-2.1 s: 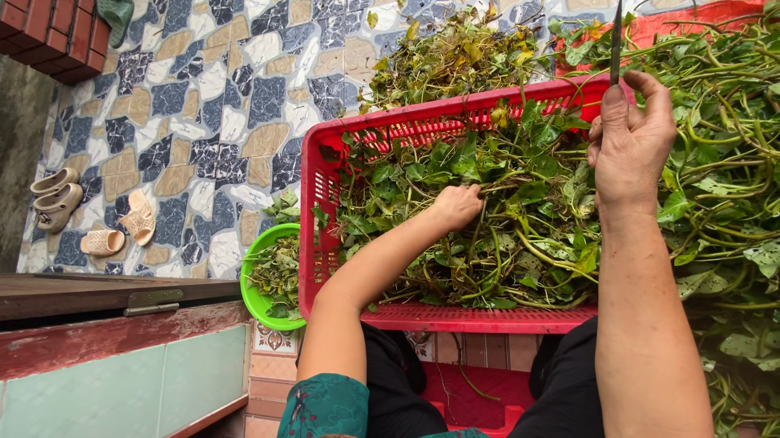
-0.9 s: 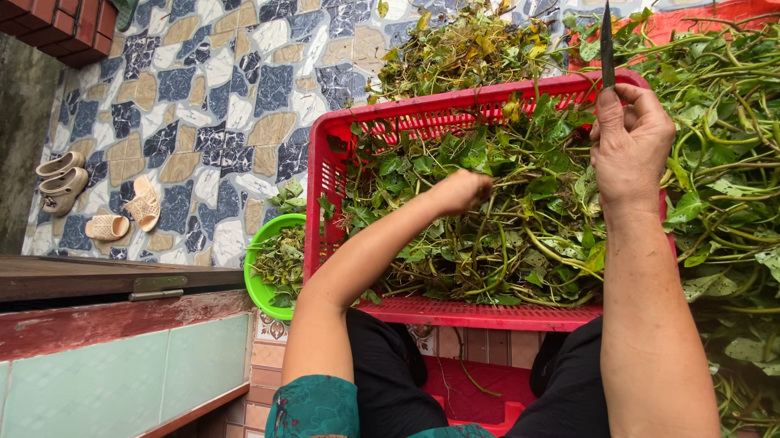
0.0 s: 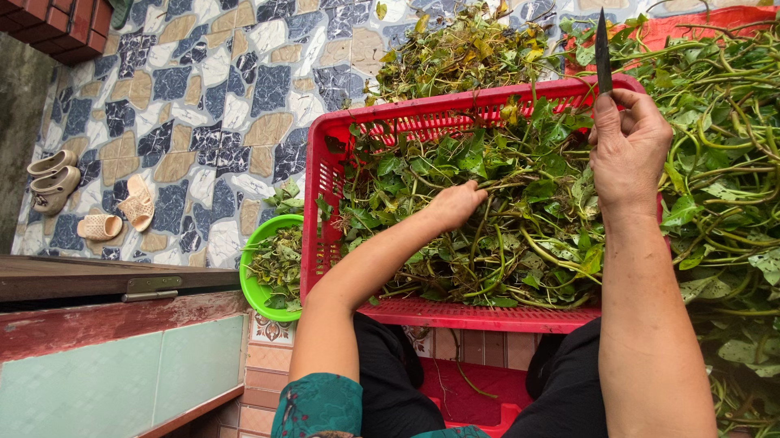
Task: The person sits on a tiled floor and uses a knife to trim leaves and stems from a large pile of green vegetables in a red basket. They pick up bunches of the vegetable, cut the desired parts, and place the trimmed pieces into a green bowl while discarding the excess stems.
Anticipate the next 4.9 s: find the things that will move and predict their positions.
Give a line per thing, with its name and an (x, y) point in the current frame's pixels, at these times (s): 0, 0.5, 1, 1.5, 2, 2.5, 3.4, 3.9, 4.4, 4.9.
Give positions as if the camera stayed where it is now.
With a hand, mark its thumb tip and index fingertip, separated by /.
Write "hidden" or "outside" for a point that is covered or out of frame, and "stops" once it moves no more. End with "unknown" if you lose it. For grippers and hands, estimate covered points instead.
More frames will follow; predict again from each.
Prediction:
black-handled knife: (604, 88) (605, 88) (608, 89) (638, 82) (657, 75) (682, 74) (636, 94) (584, 115) (612, 117) (679, 117)
leafy vine with thick pale stem: hidden hidden hidden hidden (580, 192) (607, 179) (561, 120) (531, 132) (537, 129) (526, 128)
left hand: (466, 205)/(478, 198) (475, 189)/(476, 189) (476, 181)/(483, 176) (516, 179)/(528, 174) (554, 195)/(561, 183) (582, 180)/(599, 170) (543, 128)/(552, 116) (513, 125)/(523, 107) (512, 126)/(514, 120) (486, 129)/(487, 126)
right hand: (597, 97)/(600, 97) (596, 99)/(600, 98) (601, 100)/(604, 100) (632, 91)/(630, 90) (651, 83)/(646, 86) (679, 80)/(668, 84) (612, 111)/(611, 107) (558, 147)/(565, 130) (574, 132)/(580, 132) (648, 102)/(650, 118)

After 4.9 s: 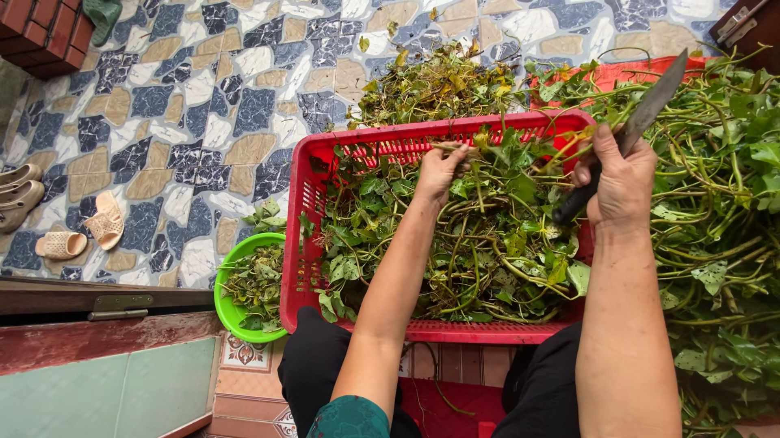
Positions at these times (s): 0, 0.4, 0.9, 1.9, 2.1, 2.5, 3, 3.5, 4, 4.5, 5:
black-handled knife: (624, 140) (593, 144) (710, 162) (557, 163) (552, 164) (578, 161) (547, 177) hidden hidden hidden (565, 156)
leafy vine with thick pale stem: (500, 148) (513, 158) (480, 150) (497, 147) (499, 153) (507, 150) (494, 159) (501, 160) (502, 158) (504, 151) (531, 157)
left hand: (464, 149)/(464, 147) (514, 178)/(518, 162) (471, 147)/(471, 143) (486, 157)/(491, 139) (492, 151)/(495, 145) (445, 144)/(450, 146) (485, 159)/(487, 146) (487, 156)/(486, 146) (491, 162)/(492, 159) (492, 151)/(494, 146) (518, 180)/(528, 176)
right hand: (600, 127)/(602, 141) (568, 138)/(570, 148) (704, 118)/(729, 117) (532, 173)/(533, 170) (529, 176)/(530, 176) (555, 172)/(554, 174) (527, 183)/(526, 189) (519, 184)/(521, 185) (511, 174)/(513, 176) (517, 177)/(521, 176) (538, 161)/(540, 164)

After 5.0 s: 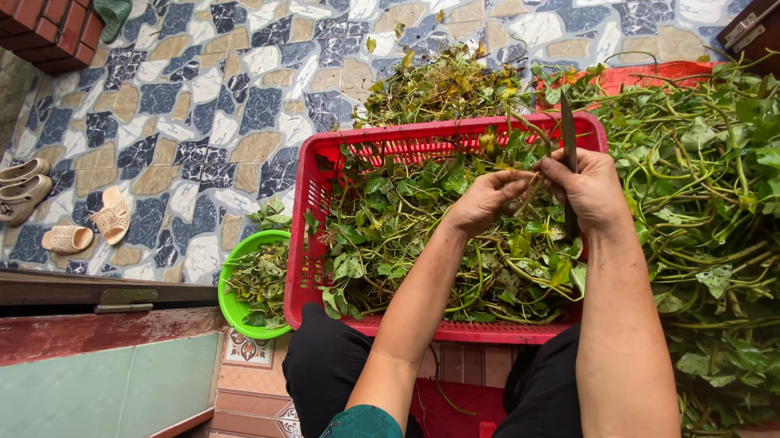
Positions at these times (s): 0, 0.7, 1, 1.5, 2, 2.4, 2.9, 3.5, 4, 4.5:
black-handled knife: (570, 158) (670, 153) (651, 150) (636, 142) (601, 146) (574, 149) (634, 174) (621, 141) (588, 147) (588, 145)
short green vine stem: hidden hidden hidden (522, 179) (539, 152) (541, 146) hidden hidden hidden hidden
tangled bunch of leafy vines: hidden hidden hidden hidden hidden hidden hidden (480, 208) (482, 212) (495, 174)
left hand: (523, 181)/(533, 177) (506, 131)/(509, 128) (491, 112)/(482, 74) (518, 177)/(520, 174) (505, 149)/(514, 143) (462, 126)/(464, 118) (509, 124)/(513, 120) (463, 133)/(464, 124) (464, 216)/(465, 207) (461, 145)/(465, 138)
right hand: (543, 162)/(545, 166) (662, 129)/(652, 125) (628, 128)/(625, 119) (611, 124)/(608, 123) (573, 141)/(572, 132) (558, 160)/(555, 167) (643, 121)/(641, 118) (620, 122)/(591, 126) (581, 143)/(572, 133) (585, 144)/(571, 143)

